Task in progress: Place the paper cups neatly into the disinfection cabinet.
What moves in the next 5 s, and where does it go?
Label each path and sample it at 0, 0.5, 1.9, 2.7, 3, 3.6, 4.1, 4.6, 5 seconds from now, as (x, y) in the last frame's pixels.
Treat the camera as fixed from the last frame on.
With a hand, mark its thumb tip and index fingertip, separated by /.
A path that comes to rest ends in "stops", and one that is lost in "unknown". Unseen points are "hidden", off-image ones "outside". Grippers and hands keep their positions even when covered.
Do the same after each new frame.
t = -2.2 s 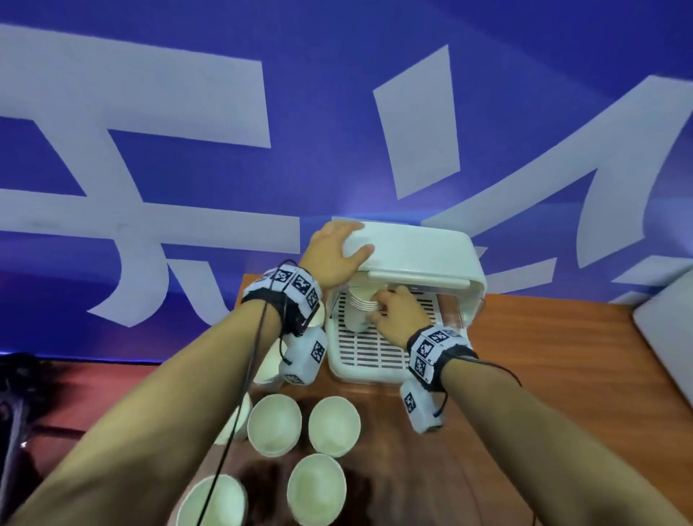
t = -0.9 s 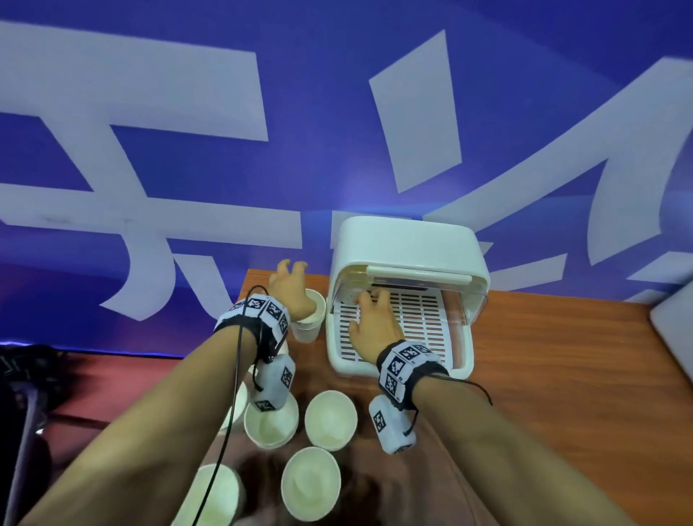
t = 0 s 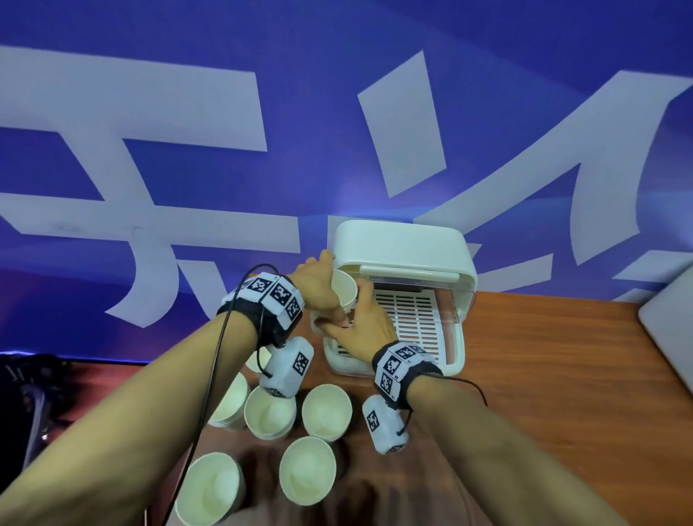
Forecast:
stack of white paper cups: (341, 293) (387, 314) hidden (381, 290) stops
stack of white paper cups: (327, 412) (327, 412) (327, 412) (377, 325) (410, 315) (406, 296) (408, 295) stops
left hand: (344, 319)/(330, 260) (392, 243)/(394, 223) (388, 254)/(387, 235) (392, 268)/(383, 235) (392, 268)/(382, 237) (386, 249)/(391, 232) stops
right hand: (318, 322)/(348, 284) (375, 332)/(394, 321) (352, 332)/(361, 315) (399, 309)/(392, 314) (425, 315)/(430, 302) (403, 300)/(404, 308) (404, 292)/(413, 296) (370, 292)/(381, 291) (323, 334)/(316, 318)

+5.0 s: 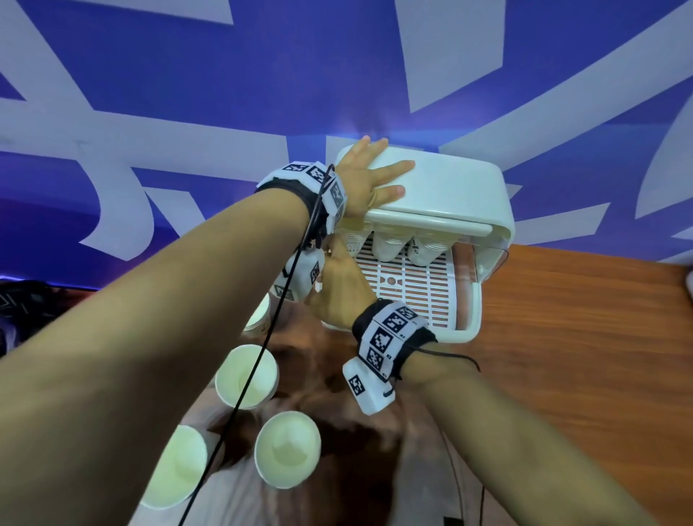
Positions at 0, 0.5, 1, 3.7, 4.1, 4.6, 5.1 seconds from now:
stack of white paper cups: (258, 313) (266, 316) (330, 282) (348, 259) stops
stack of white paper cups: (247, 376) (247, 376) (247, 376) (339, 317) (401, 283) (394, 262) (394, 262)
right hand: (314, 291)/(306, 271) (266, 332)/(269, 309) (318, 286)/(344, 287) (359, 288)/(352, 294) (435, 263)/(429, 273) (414, 252)/(421, 240) (397, 263)/(394, 282)

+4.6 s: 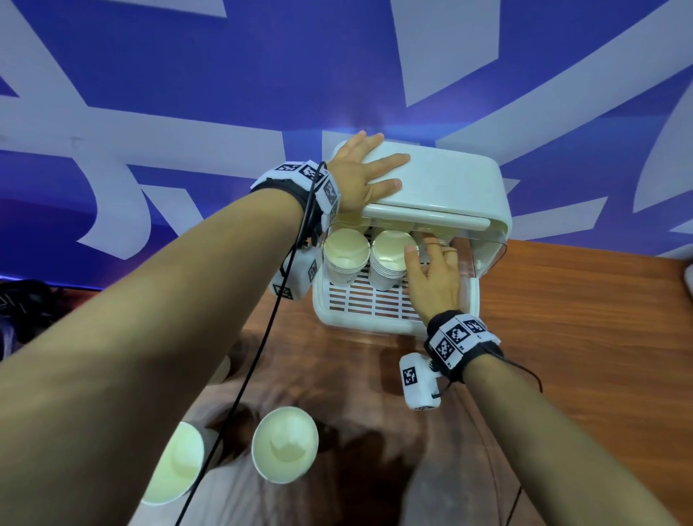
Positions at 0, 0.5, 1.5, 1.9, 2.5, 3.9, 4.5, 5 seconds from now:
stack of white paper cups: (285, 445) (285, 445) (285, 445) (303, 420) (439, 277) (440, 258) stops
stack of white paper cups: (220, 370) (220, 370) (220, 370) (220, 370) (220, 370) (220, 370) (192, 362) (351, 277)
left hand: (396, 183)/(404, 156) (396, 183)/(404, 155) (376, 191)/(378, 181) (326, 222)/(322, 201) (402, 202)/(404, 164) (304, 209)/(301, 186) (173, 312)/(160, 323) (338, 259)/(322, 276)
right hand: (411, 247)/(418, 235) (394, 259)/(391, 278) (299, 360)/(313, 352) (298, 388)/(296, 380) (471, 265)/(468, 263) (325, 297)/(333, 271) (202, 391)/(206, 375) (354, 307)/(363, 305)

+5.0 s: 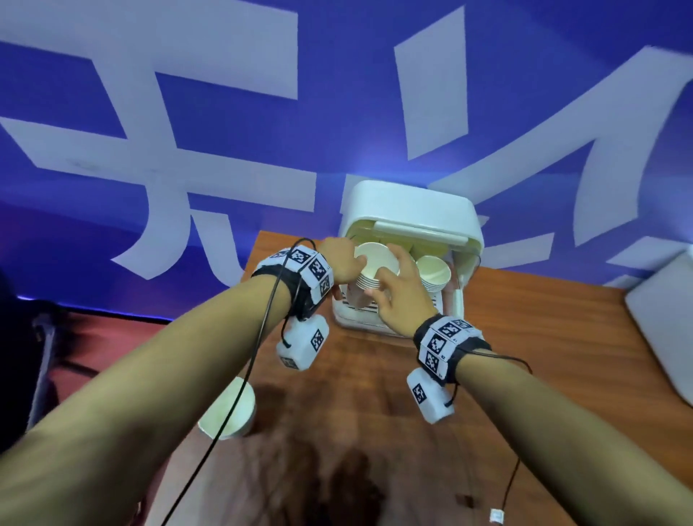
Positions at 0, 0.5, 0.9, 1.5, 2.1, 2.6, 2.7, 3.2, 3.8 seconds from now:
stack of white paper cups: (370, 271) (379, 286) (377, 287) (379, 294) stops
stack of white paper cups: (228, 409) (228, 409) (228, 409) (228, 409) (258, 385) (405, 289) (422, 281) (416, 290) (413, 298)
left hand: (362, 256)/(348, 270) (366, 275)/(350, 285) (367, 276)/(372, 267) (291, 287)/(290, 271) (245, 334)/(240, 329) (404, 271)/(378, 280) (406, 264)/(397, 274) (412, 265)/(400, 273) (400, 269)/(391, 252)
right hand: (371, 294)/(378, 293) (376, 304)/(379, 302) (374, 307)/(378, 302) (283, 320)/(293, 289) (271, 359)/(263, 359) (412, 271)/(408, 264) (434, 264)/(430, 253) (405, 300)/(420, 261) (401, 305)/(401, 272)

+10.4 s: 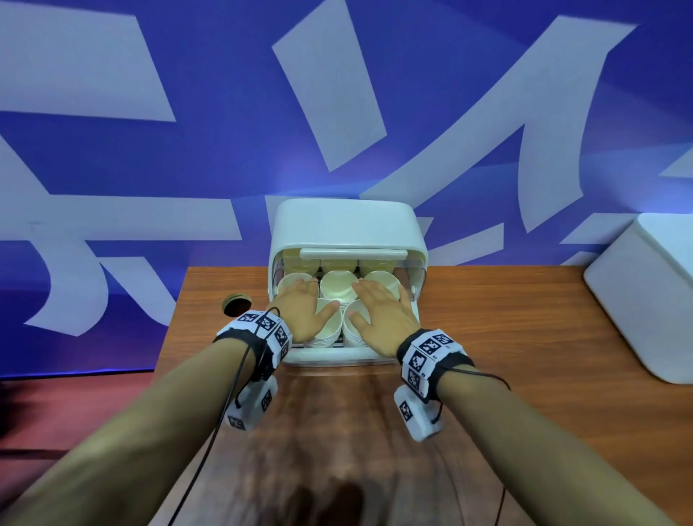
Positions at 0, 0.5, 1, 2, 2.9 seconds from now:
clear cabinet door with white handle: (353, 254) (347, 253) (348, 268) (347, 310) (345, 324)
left hand: (336, 302)/(316, 288) (328, 269)/(321, 264) (327, 334)/(324, 255) (332, 339)/(322, 261) (350, 318)/(336, 247)
right hand: (351, 310)/(353, 282) (368, 279)/(371, 234) (363, 305)/(375, 258) (375, 343)/(374, 328) (349, 310)/(360, 254)

